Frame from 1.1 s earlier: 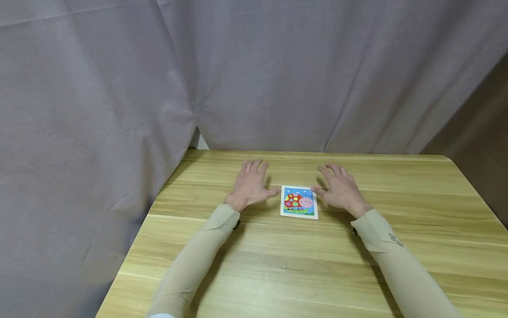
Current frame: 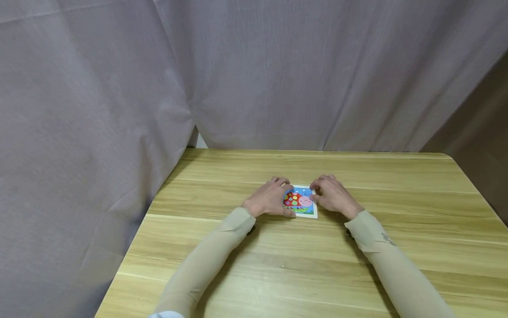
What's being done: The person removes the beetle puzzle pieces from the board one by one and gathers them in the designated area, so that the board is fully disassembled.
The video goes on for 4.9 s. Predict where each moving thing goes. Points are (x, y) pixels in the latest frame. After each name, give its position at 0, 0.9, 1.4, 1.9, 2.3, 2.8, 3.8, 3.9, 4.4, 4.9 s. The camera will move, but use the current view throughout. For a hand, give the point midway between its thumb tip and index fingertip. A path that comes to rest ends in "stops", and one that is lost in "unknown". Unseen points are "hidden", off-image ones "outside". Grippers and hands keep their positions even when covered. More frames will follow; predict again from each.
blue sky corner puzzle piece: (307, 192) (307, 191) (306, 190) (306, 190) (306, 190) (308, 190) (338, 186) (341, 187) (349, 186) (350, 187)
right hand: (318, 193) (318, 192) (317, 191) (316, 192) (316, 191) (319, 190) (347, 186) (349, 186) (357, 186) (359, 187)

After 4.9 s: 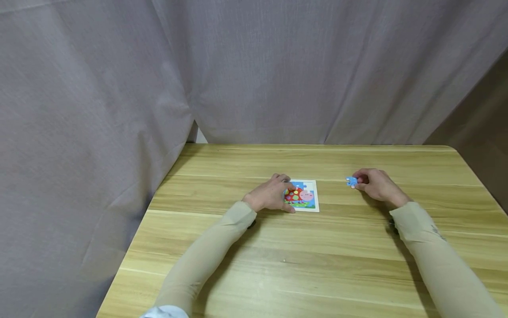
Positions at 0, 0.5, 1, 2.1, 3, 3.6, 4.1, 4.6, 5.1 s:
pink beetle face puzzle piece: (308, 194) (308, 194) (308, 194) (308, 194) (309, 194) (308, 193) (308, 193) (315, 194) (326, 193)
right hand: (361, 182) (361, 181) (346, 182) (319, 195) (319, 195) (318, 194) (318, 194) (325, 192) (337, 193)

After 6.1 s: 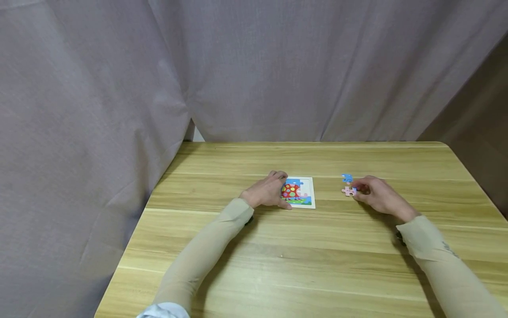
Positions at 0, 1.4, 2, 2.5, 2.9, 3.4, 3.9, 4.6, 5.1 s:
blue and green corner puzzle piece: (306, 201) (306, 201) (306, 201) (306, 201) (307, 200) (308, 200) (307, 199) (307, 200) (318, 199)
right hand: (358, 191) (350, 190) (324, 199) (315, 202) (316, 202) (316, 202) (316, 202) (316, 200) (328, 201)

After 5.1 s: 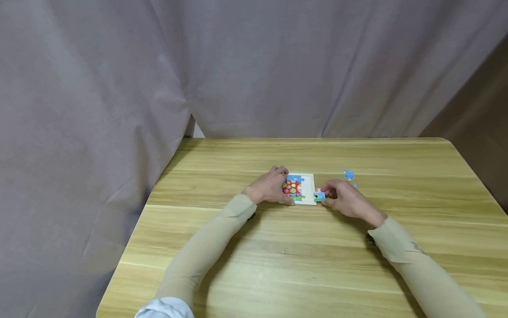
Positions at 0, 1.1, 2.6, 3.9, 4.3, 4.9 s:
blue and green corner puzzle piece: (319, 196) (351, 200) (354, 201) hidden hidden hidden
right hand: (328, 197) (361, 202) (362, 196) (310, 181) stops

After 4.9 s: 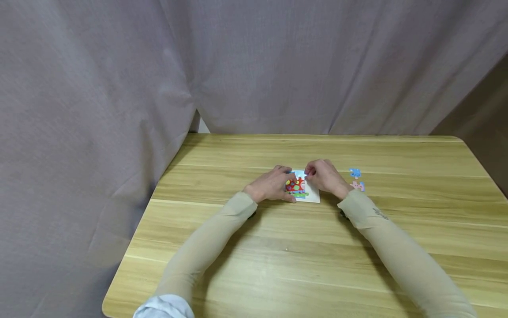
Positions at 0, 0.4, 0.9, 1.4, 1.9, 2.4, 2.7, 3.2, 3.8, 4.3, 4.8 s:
blue edge puzzle piece with red trim: (300, 174) (301, 174) (315, 172) (332, 170) (340, 170) stops
right hand: (314, 177) (316, 176) (329, 174) (346, 172) (353, 172) (353, 173) (352, 173) (334, 175) (314, 185) stops

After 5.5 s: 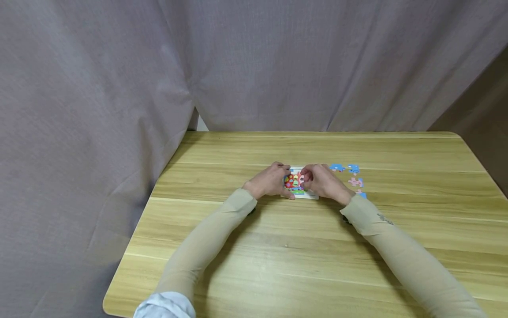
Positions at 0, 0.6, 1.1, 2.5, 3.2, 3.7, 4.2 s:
red spotted puzzle piece: (299, 180) (315, 179) (332, 179) (339, 180) stops
right hand: (311, 180) (325, 180) (341, 181) (348, 181) (332, 186) (314, 191) (310, 193)

